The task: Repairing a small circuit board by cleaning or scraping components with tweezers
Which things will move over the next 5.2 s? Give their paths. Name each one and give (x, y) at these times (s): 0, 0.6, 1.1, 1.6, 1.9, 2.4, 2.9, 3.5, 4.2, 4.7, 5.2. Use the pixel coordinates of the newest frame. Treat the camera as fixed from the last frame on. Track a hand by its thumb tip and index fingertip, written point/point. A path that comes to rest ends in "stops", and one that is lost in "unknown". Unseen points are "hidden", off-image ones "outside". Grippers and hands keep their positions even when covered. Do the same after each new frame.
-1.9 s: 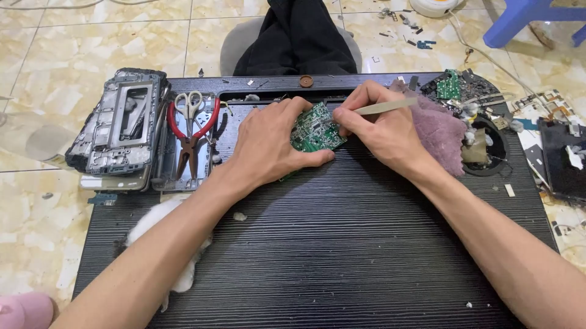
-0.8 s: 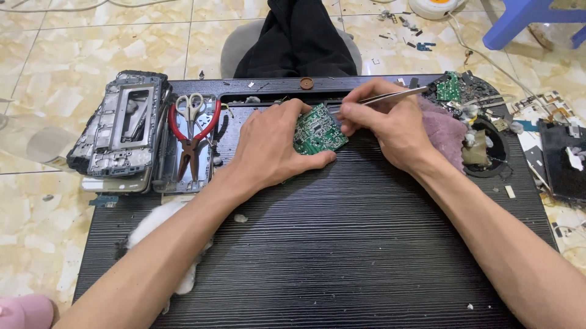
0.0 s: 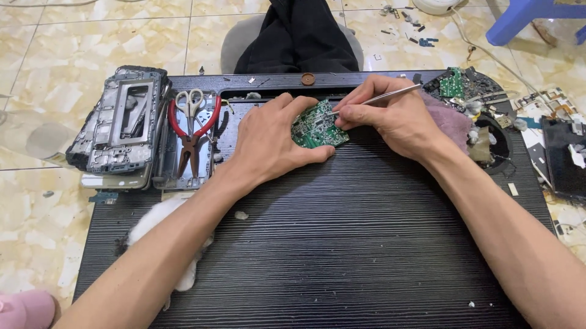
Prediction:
green circuit board: (318, 126) (316, 124) (315, 124) (314, 121) stops
metal tweezers: (379, 99) (379, 101) (378, 102) (381, 99) (381, 105) (381, 107) (382, 107) (382, 106) (380, 107) stops
left hand: (331, 150)/(314, 105) (335, 149)/(308, 105) (332, 149)/(308, 105) (331, 144)/(305, 101) (329, 135)/(298, 94) stops

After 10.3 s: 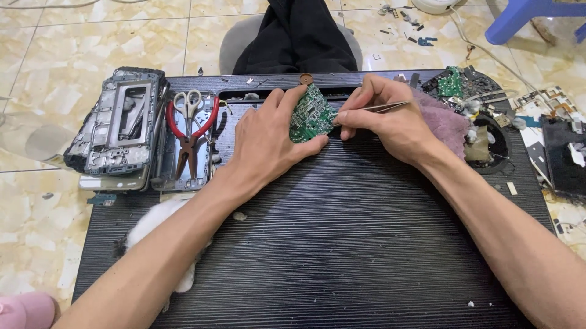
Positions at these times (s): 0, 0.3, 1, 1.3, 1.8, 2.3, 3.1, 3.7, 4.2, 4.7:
metal tweezers: (373, 109) (374, 104) (375, 106) (373, 108) (371, 111) (383, 101) (376, 107) (372, 111) (380, 105) (378, 106)

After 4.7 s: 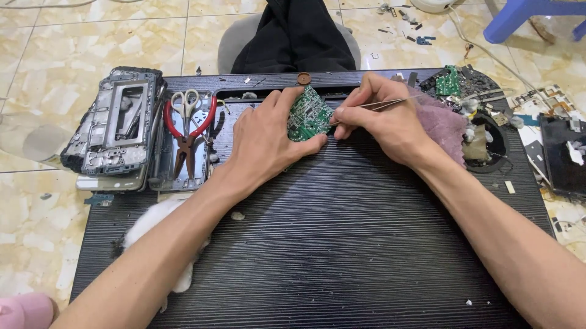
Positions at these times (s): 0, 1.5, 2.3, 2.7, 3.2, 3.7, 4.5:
green circuit board: (308, 115) (305, 118) (305, 119) (311, 120) (316, 127) (296, 91) (245, 65)
metal tweezers: (375, 105) (381, 100) (380, 100) (384, 95) (381, 94) (387, 95) (319, 172)
purple cloth: (439, 125) (439, 125) (439, 125) (439, 125) (439, 125) (439, 125) (275, 139)
left hand: (325, 135)/(302, 88) (319, 137)/(294, 99) (319, 138)/(294, 100) (321, 143)/(304, 76) (320, 153)/(305, 97) (310, 115)/(275, 76) (269, 79)/(212, 47)
right hand: (335, 113)/(349, 109) (335, 109)/(355, 109) (335, 110)/(352, 111) (346, 98)/(362, 92) (344, 95)/(356, 91) (356, 78)/(350, 84) (285, 158)/(280, 156)

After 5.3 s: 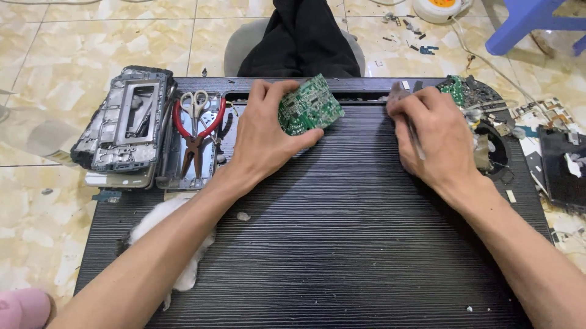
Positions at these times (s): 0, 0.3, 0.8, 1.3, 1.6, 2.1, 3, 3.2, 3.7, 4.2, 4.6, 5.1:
green circuit board: (309, 107) (322, 119) (326, 127) (327, 123) (327, 123) (327, 114) stops
metal tweezers: (414, 139) (407, 141) (391, 105) (384, 106) (390, 102) (398, 99) (381, 112) (376, 114) stops
purple cloth: (399, 95) (412, 105) (445, 131) stops
left hand: (319, 130)/(297, 85) (329, 142)/(315, 92) (326, 152)/(322, 83) (335, 152)/(314, 98) (335, 151)/(316, 97) (319, 138)/(305, 74) (320, 140)/(314, 87) stops
right hand: (397, 115)/(394, 111) (379, 111)/(380, 108) (348, 105)/(358, 96) (344, 113)/(355, 104) (351, 104)/(361, 98) (357, 95)/(368, 90) (333, 116)/(342, 103) (332, 122)/(337, 107) (331, 117)/(338, 106) (332, 119)/(336, 106) stops

